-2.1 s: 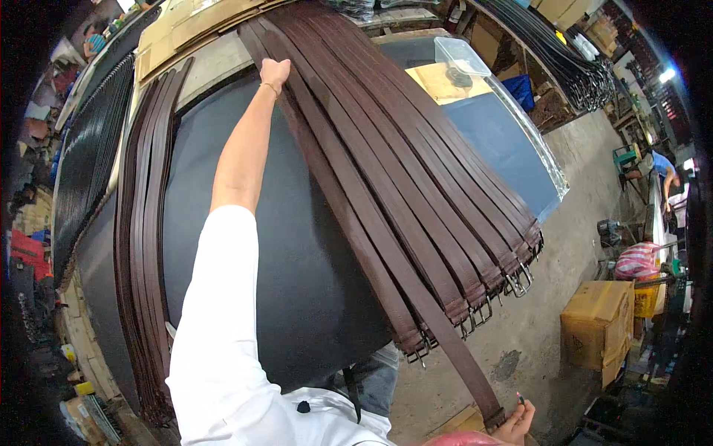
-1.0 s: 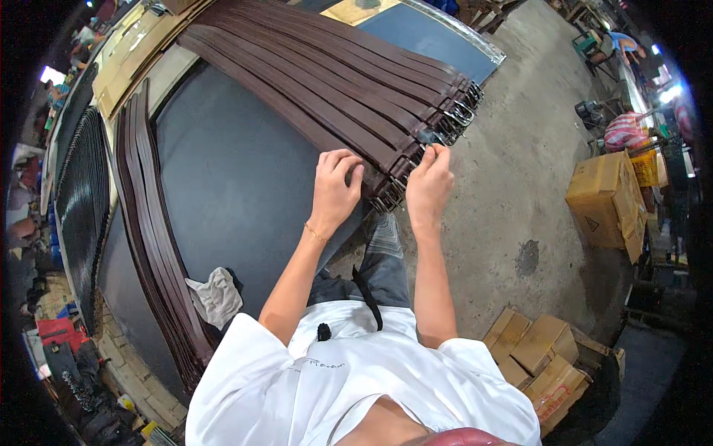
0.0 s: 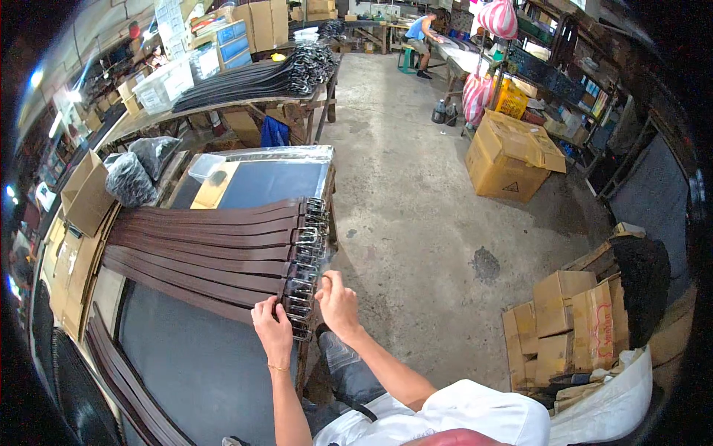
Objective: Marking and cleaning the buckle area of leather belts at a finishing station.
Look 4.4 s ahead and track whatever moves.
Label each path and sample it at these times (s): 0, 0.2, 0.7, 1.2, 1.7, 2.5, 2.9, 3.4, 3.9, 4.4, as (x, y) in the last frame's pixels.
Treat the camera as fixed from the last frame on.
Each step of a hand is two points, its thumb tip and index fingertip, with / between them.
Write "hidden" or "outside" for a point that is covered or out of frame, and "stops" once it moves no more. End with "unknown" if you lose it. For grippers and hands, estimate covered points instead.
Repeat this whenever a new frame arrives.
brown leather belt: hidden hidden hidden hidden (176, 443) outside (192, 436) (178, 421) (174, 419) (180, 424)
grey cloth rag: (233, 442) (233, 442) (233, 442) (233, 442) outside (250, 444) (247, 386) stops
small green stick with glowing tip: (326, 271) (339, 276) (344, 286) (342, 292) (307, 314) (222, 406) (249, 358) (312, 357) (300, 351) (308, 350)
left hand: (278, 307)/(275, 299) (259, 315)/(238, 312) (263, 310)/(248, 320) (260, 324)/(245, 327) outside outside (266, 441)/(254, 438) (272, 439)/(257, 436) (266, 444)/(259, 443) outside
right hand: (324, 280)/(325, 276) (343, 279)/(343, 277) (350, 288)/(347, 287) (347, 297)/(343, 295) (313, 321)/(307, 317) (228, 406)/(225, 399) (256, 362)/(254, 357) (317, 360)/(314, 354) (307, 356)/(305, 350) (316, 356)/(313, 350)

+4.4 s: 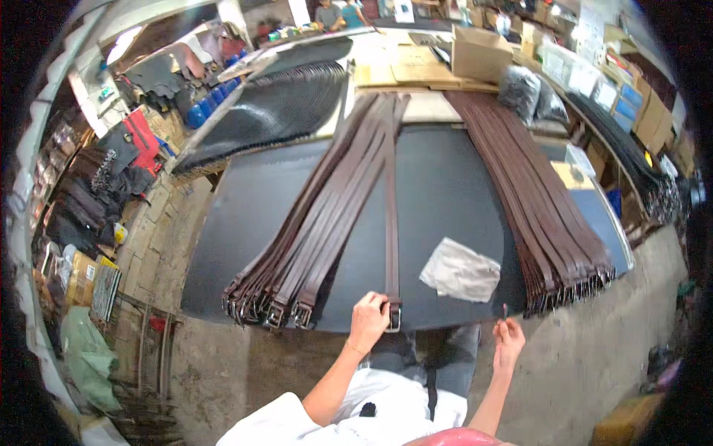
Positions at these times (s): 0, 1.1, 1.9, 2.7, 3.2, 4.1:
brown leather belt: (391, 198) (397, 213) (391, 253) (386, 259) stops
small green stick with glowing tip: (506, 313) (499, 301) (491, 283) (401, 270) (392, 288) (389, 292)
right hand: (503, 323)/(505, 319) (502, 312)/(505, 309) (492, 291)/(491, 282) (409, 271)/(404, 266) (402, 284)/(396, 280) (399, 289)/(393, 284)

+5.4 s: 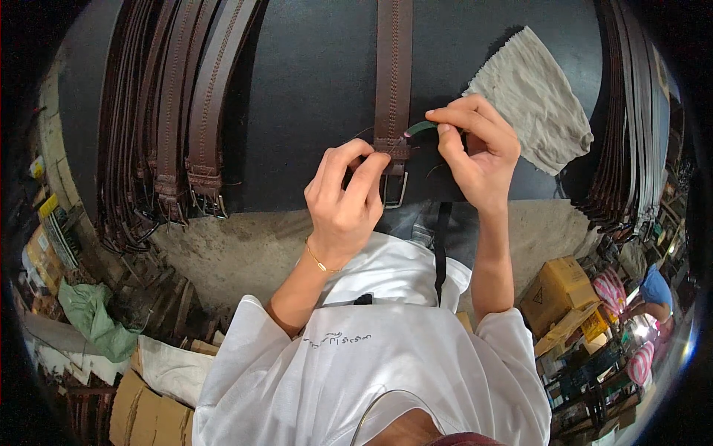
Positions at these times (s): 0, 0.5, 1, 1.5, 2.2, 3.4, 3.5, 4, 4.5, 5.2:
brown leather belt: (393, 69) (394, 68) (393, 69) (393, 81) (395, 81) (394, 91) (391, 88) stops
small green stick with glowing tip: (421, 127) (417, 131) (426, 121) (426, 120) (411, 135) (437, 118) (435, 117) (384, 157) (382, 159) (423, 153)
left hand: (374, 165)/(381, 155) (375, 156)/(377, 153) (374, 159)/(375, 156) (376, 163)/(373, 153) (366, 161)/(375, 156) (385, 171)/(388, 148) (381, 167)/(390, 154) (369, 187)/(378, 182) unknown
right hand: (441, 127)/(430, 115) (436, 128)/(426, 117) (448, 120)/(438, 109) (451, 117)/(439, 106) (431, 132)/(421, 121) (455, 120)/(448, 109) (454, 119)/(446, 109) (408, 154)/(398, 145) (403, 156)/(393, 146) (444, 153)/(436, 142)

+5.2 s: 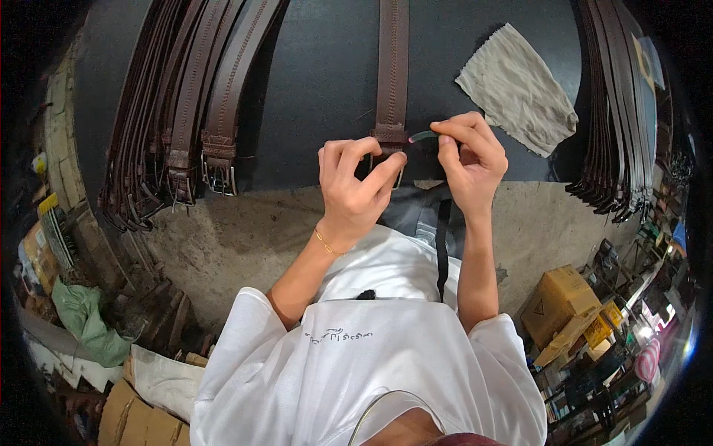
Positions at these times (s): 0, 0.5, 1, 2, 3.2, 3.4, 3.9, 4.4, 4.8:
brown leather belt: (392, 62) (394, 63) (393, 62) (506, 38) stops
grey cloth rag: (517, 89) (517, 89) (517, 89) (410, 106) (428, 108) (418, 100) (540, 146) (436, 115) (368, 110)
small green stick with glowing tip: (423, 135) (412, 144) (411, 145) (543, 188) (566, 176) (532, 155) (560, 215) (558, 233) (556, 197)
left hand: (395, 167)/(399, 155) (389, 168)/(400, 163) (389, 169)/(399, 163) (371, 131)/(389, 113) (413, 123)/(410, 112) (422, 106)/(413, 96) (537, 160)/(545, 152) (426, 135)/(450, 121) (355, 133)/(357, 107)
right hand: (443, 135)/(435, 124) (430, 146)/(423, 133) (431, 146)/(423, 134) (541, 201)/(538, 187) (550, 182)/(559, 182) (525, 166)/(533, 166) (550, 221)/(555, 219) (550, 247)/(553, 241) (548, 214)/(552, 206)

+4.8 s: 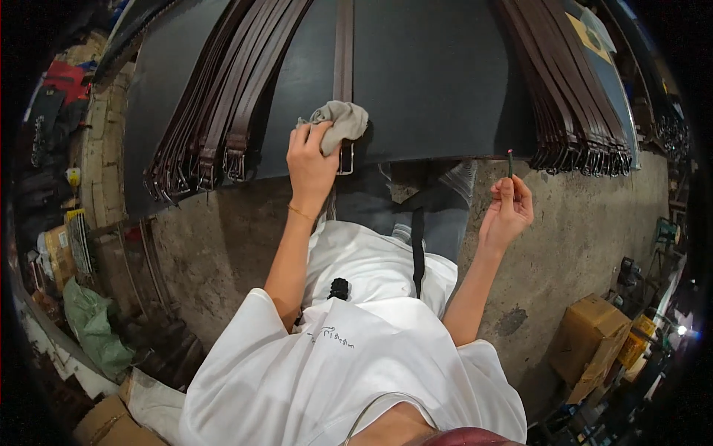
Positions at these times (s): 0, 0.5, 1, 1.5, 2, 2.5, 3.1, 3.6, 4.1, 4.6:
brown leather belt: (344, 61) (344, 61) (344, 61) (346, 75) (348, 64) (348, 64) (348, 64) (352, 58) (376, 61) (375, 68)
grey cloth rag: (338, 123) (313, 130) (302, 84) (300, 90) (320, 87) (360, 97) (297, 71) (298, 94) stops
small green stick with glowing tip: (510, 164) (497, 158) (486, 154) (486, 158) (487, 166) (490, 166) (491, 162) (494, 145) (393, 80) (373, 77)
left hand: (331, 141)/(329, 120) (311, 155)/(309, 131) (305, 98)/(293, 75) (357, 156)/(355, 127) (324, 114)/(322, 97) (361, 123)/(353, 108) (303, 84)/(288, 68) (358, 149)/(340, 134) (409, 177)/(407, 157) (369, 132)/(365, 126)
right hand: (507, 181)/(511, 174) (496, 174)/(499, 167) (488, 170)/(491, 163) (487, 176)/(489, 168) (488, 180)/(491, 173) (490, 181)/(492, 174) (487, 172)/(490, 163) (494, 158)/(498, 170) (411, 83)/(405, 77) (385, 76)/(378, 75)

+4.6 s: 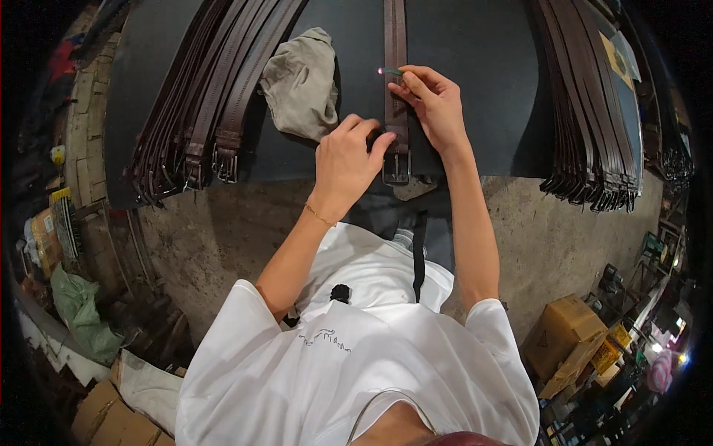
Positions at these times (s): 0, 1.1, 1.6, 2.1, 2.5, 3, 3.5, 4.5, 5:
brown leather belt: (396, 62) (395, 79) (396, 75) (397, 76) (397, 78) (396, 74) (396, 71) (395, 70) (396, 78)
small green stick with glowing tip: (391, 71) (392, 141) (451, 107) (420, 120) (415, 127) (425, 118) (437, 111) (392, 126) (420, 141)
left hand: (380, 136)/(377, 128) (388, 157)/(381, 156) (399, 145)/(389, 131) (399, 153)/(410, 139) (401, 154)/(411, 144) (402, 156)/(409, 144) (390, 144)/(393, 133) (389, 156)/(394, 148) (400, 170)/(400, 162)
right hand: (406, 74)/(397, 69) (405, 132)/(402, 125) (460, 103)/(456, 97) (431, 114)/(428, 108) (428, 122)/(424, 114) (435, 114)/(430, 109) (446, 104)/(440, 99) (404, 119)/(400, 112) (430, 134)/(426, 126)

